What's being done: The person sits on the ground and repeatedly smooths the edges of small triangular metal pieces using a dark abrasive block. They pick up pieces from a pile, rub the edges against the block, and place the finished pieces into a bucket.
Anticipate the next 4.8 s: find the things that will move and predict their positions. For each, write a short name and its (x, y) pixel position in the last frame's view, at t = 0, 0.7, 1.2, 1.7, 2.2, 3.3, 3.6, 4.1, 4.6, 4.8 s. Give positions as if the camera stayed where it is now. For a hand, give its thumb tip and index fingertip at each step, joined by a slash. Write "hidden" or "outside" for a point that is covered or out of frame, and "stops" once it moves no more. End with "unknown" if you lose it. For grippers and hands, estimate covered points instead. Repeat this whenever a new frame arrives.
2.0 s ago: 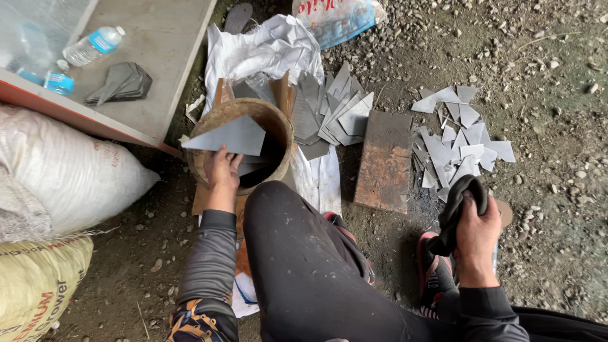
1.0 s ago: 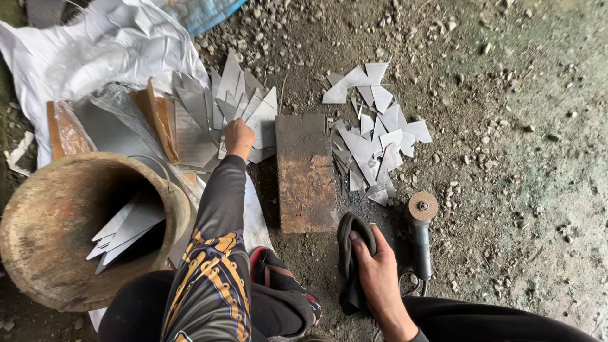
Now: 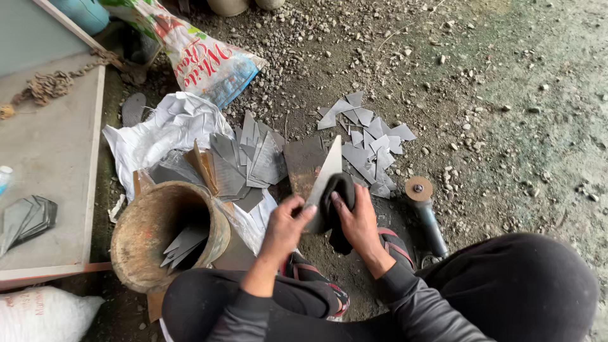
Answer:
dark abrasive cloth pad: (337, 201) (301, 269) (300, 271) (311, 256) (309, 261) (325, 236) (328, 240) (334, 222) (382, 183) (361, 262)
kite-shaped metal piece: (325, 181) (299, 236) (310, 233) (320, 219) (315, 225) (319, 246) (327, 243) (331, 259) (320, 251) (324, 232)
left hand: (314, 207)/(311, 212) (286, 234)/(326, 221) (295, 237)/(329, 223) (306, 235)/(335, 223) (291, 236)/(333, 223) (303, 243)/(334, 229) (315, 246)/(340, 239) (322, 252)/(349, 248) (299, 249)/(335, 229) (307, 232)/(317, 216)
right hand: (336, 197)/(349, 184) (309, 284)/(312, 264) (308, 279)/(310, 259) (315, 267)/(320, 249) (316, 271)/(318, 253) (331, 242)/(338, 228) (331, 247)/(338, 231) (341, 227)/(347, 214) (388, 174)/(387, 170) (356, 210)/(345, 214)

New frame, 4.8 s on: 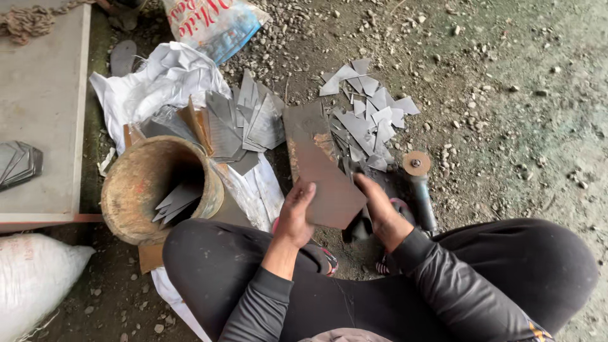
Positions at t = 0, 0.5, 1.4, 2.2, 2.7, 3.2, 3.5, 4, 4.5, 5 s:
dark abrasive cloth pad: (359, 220) (321, 202) (323, 195) (308, 222) (310, 221) (358, 161) (320, 210) (356, 158) (319, 209) (384, 147)
kite-shaped metal piece: (328, 188) (340, 169) (338, 164) (324, 182) (320, 184) (337, 211) (333, 193) (337, 214) (329, 202) (334, 224)
left hand: (312, 186)/(321, 173) (299, 193)/(330, 192) (314, 181)/(345, 171) (289, 197)/(337, 190) (293, 208)/(327, 187) (314, 215)/(345, 204) (303, 208)/(331, 199) (313, 218)/(343, 200) (298, 204)/(331, 196) (304, 221)/(349, 198)
right hand: (358, 171)/(346, 176) (321, 210)/(328, 196) (328, 204)/(330, 184) (316, 234)/(317, 221) (322, 231)/(321, 212) (359, 170)/(370, 154) (322, 231)/(329, 211) (355, 171)/(366, 155) (322, 223)/(326, 204) (389, 141)/(402, 139)

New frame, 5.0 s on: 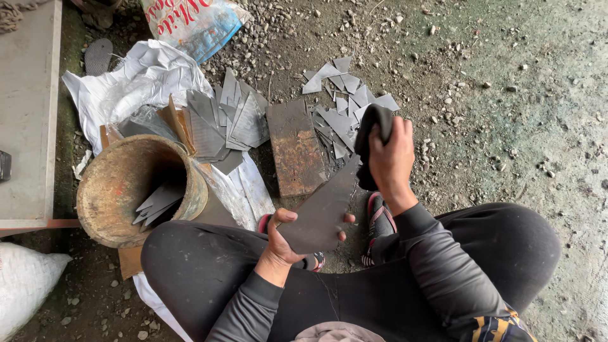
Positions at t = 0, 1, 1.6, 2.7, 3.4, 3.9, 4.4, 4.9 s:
dark abrasive cloth pad: (371, 135) (347, 163) (339, 165) (301, 192) (366, 148) (355, 164) (351, 169) (326, 176)
kite-shaped metal piece: (321, 214) (342, 200) (319, 204) (309, 199) (228, 197) (124, 187) (159, 194) hidden
left hand: (290, 212)/(336, 187) (331, 206)/(336, 183) (287, 183)/(318, 179) (289, 188)/(323, 183) (198, 199)/(227, 165) (103, 203)/(110, 191) (122, 209)/(124, 206) (222, 134)/(215, 133)
right hand: (376, 128)/(389, 126) (347, 153)/(350, 143) (338, 159)/(338, 150) (306, 203)/(312, 188) (369, 138)/(374, 134) (356, 152)/(359, 146) (350, 157)/(351, 148) (323, 168)/(331, 161)

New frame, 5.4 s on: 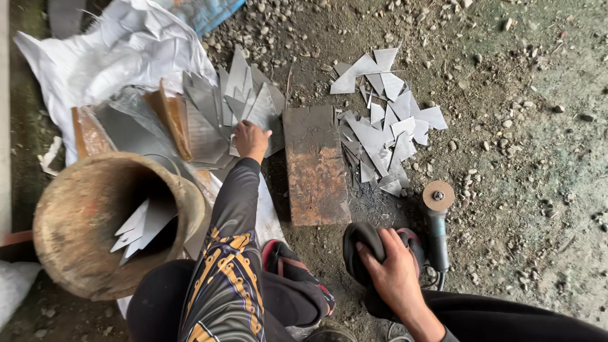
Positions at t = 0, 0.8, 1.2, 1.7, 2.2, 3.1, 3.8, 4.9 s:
dark abrasive cloth pad: (361, 255) (360, 251) (361, 251) (359, 249) (360, 250) (383, 277) (360, 267) (319, 318)
kite-shaped metal piece: (261, 119) (264, 115) (265, 115) (259, 116) (253, 109) (348, 280) outside (347, 305)
left hand: (270, 131)/(244, 122) (263, 132)/(234, 115) (264, 129)/(234, 118) (268, 130)/(236, 117) (238, 98)/(246, 107) (314, 233)/(318, 235) (296, 271)/(350, 260) (303, 262)/(359, 256)
right hand: (360, 248)/(374, 244) (359, 244)/(373, 245) (359, 244)/(372, 242) (358, 244)/(369, 239) (358, 246)/(371, 235) (381, 275)/(400, 246) (362, 270)/(371, 254) (334, 312)/(333, 304)

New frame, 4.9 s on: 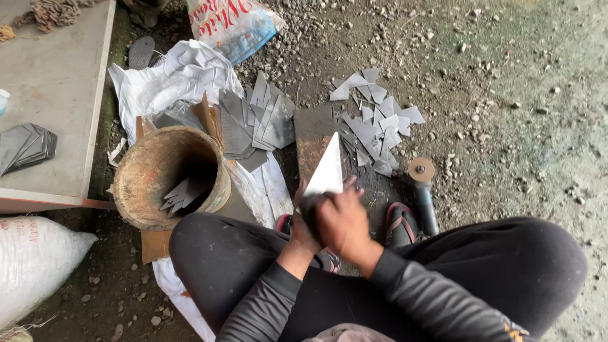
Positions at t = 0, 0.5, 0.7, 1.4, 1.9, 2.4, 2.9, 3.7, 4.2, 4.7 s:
dark abrasive cloth pad: (313, 211) (303, 227) (311, 216) (337, 186) (357, 172) (333, 195) (369, 188) (371, 193) (352, 191) (318, 200)
kite-shaped metal piece: (326, 179) (311, 182) (321, 178) (327, 197) (333, 211) (328, 202) (323, 199) (338, 197) (328, 198) (326, 190)
left hand: (302, 180)/(339, 175) (284, 176)/(332, 161) (289, 188)/(334, 176) (312, 195)/(337, 184) (317, 201)/(349, 201) (311, 194)/(336, 188) (315, 198)/(333, 184) (293, 168)/(314, 173) (309, 181)/(341, 173) (305, 190)/(342, 184)
right hand: (323, 209)/(321, 197) (312, 233)/(306, 220) (323, 219)/(319, 203) (342, 183)/(346, 165) (361, 164)/(367, 151) (341, 195)/(344, 188) (383, 158)/(380, 150) (366, 166)/(358, 160) (356, 168)/(362, 155) (322, 201)/(322, 185)

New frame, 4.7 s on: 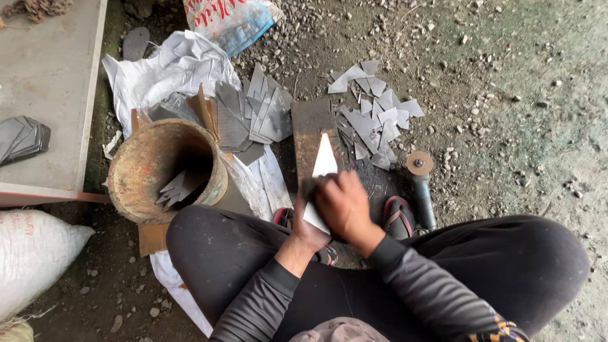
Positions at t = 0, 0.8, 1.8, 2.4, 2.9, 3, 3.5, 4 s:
dark abrasive cloth pad: (313, 193) (297, 217) (329, 184) (375, 168) (376, 170) (366, 178) (350, 180) (327, 197)
kite-shaped metal piece: (321, 182) (301, 179) (323, 196) (334, 206) (318, 199) (306, 184) (302, 180) (331, 161)
left hand: (300, 183)/(337, 176) (279, 177)/(309, 154) (310, 189)/(334, 186) (324, 198)/(350, 197) (302, 191)/(340, 186) (289, 178)/(324, 166) (285, 176)/(308, 152) (312, 169)/(334, 167)
right hand: (318, 194)/(317, 178) (303, 224)/(299, 202) (328, 188)/(325, 171) (385, 144)/(392, 135) (391, 133)/(391, 134) (376, 146)/(377, 146) (358, 153)/(356, 154) (328, 180)/(332, 170)

